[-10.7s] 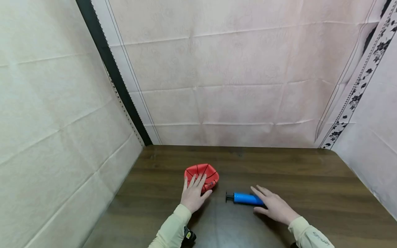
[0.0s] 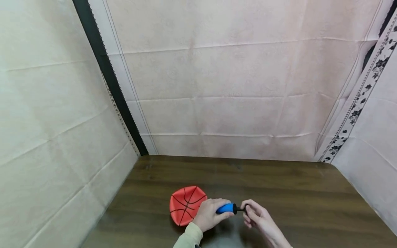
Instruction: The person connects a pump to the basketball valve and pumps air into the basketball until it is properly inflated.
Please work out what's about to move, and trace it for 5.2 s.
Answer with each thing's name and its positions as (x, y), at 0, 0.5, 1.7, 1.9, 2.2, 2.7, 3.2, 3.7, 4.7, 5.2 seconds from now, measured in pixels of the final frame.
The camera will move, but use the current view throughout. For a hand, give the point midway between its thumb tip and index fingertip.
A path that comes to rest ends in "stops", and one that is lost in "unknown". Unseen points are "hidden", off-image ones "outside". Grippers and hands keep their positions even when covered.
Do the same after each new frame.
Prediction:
right hand: (242, 208) (240, 205) (237, 208) (239, 209) (262, 206) (252, 210) (238, 209) (236, 207) (236, 203) (237, 209)

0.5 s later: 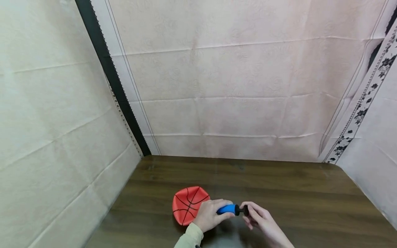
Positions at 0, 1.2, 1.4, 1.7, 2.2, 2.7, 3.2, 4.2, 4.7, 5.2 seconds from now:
blue hand pump: (226, 209) (227, 210) (227, 211) (225, 209) (228, 211) (228, 212) (222, 210) (224, 210) (224, 210) (218, 206)
left hand: (233, 209) (234, 210) (233, 211) (231, 208) (234, 210) (235, 212) (228, 209) (231, 209) (229, 209) (224, 205)
right hand: (242, 206) (239, 209) (241, 210) (264, 207) (255, 211) (240, 210) (238, 208) (238, 204) (239, 210) (255, 208)

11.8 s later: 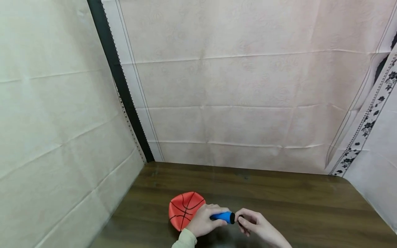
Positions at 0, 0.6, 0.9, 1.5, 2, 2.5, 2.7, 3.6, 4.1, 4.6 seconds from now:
blue hand pump: (221, 217) (218, 212) (222, 214) (219, 210) (223, 218) (220, 216) (217, 212) (215, 215) (211, 212) (217, 219)
left hand: (228, 216) (226, 210) (229, 212) (225, 210) (229, 217) (225, 215) (223, 213) (221, 215) (217, 212) (223, 219)
right hand: (236, 219) (241, 208) (235, 212) (260, 213) (248, 220) (234, 224) (240, 225) (227, 222) (244, 221) (232, 225)

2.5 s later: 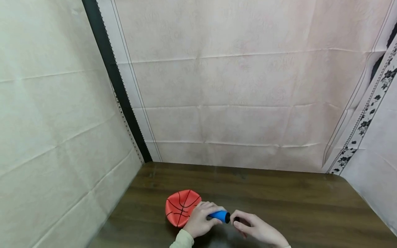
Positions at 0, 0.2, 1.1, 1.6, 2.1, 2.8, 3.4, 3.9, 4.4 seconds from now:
blue hand pump: (218, 216) (214, 212) (213, 216) (208, 212) (215, 219) (208, 215) (205, 215) (209, 216) (206, 213)
left hand: (223, 215) (221, 213) (218, 215) (215, 212) (221, 219) (215, 215) (212, 214) (215, 217) (211, 213)
right hand: (231, 224) (238, 225) (225, 222) (242, 220) (230, 225) (238, 222) (226, 221) (226, 218) (227, 215)

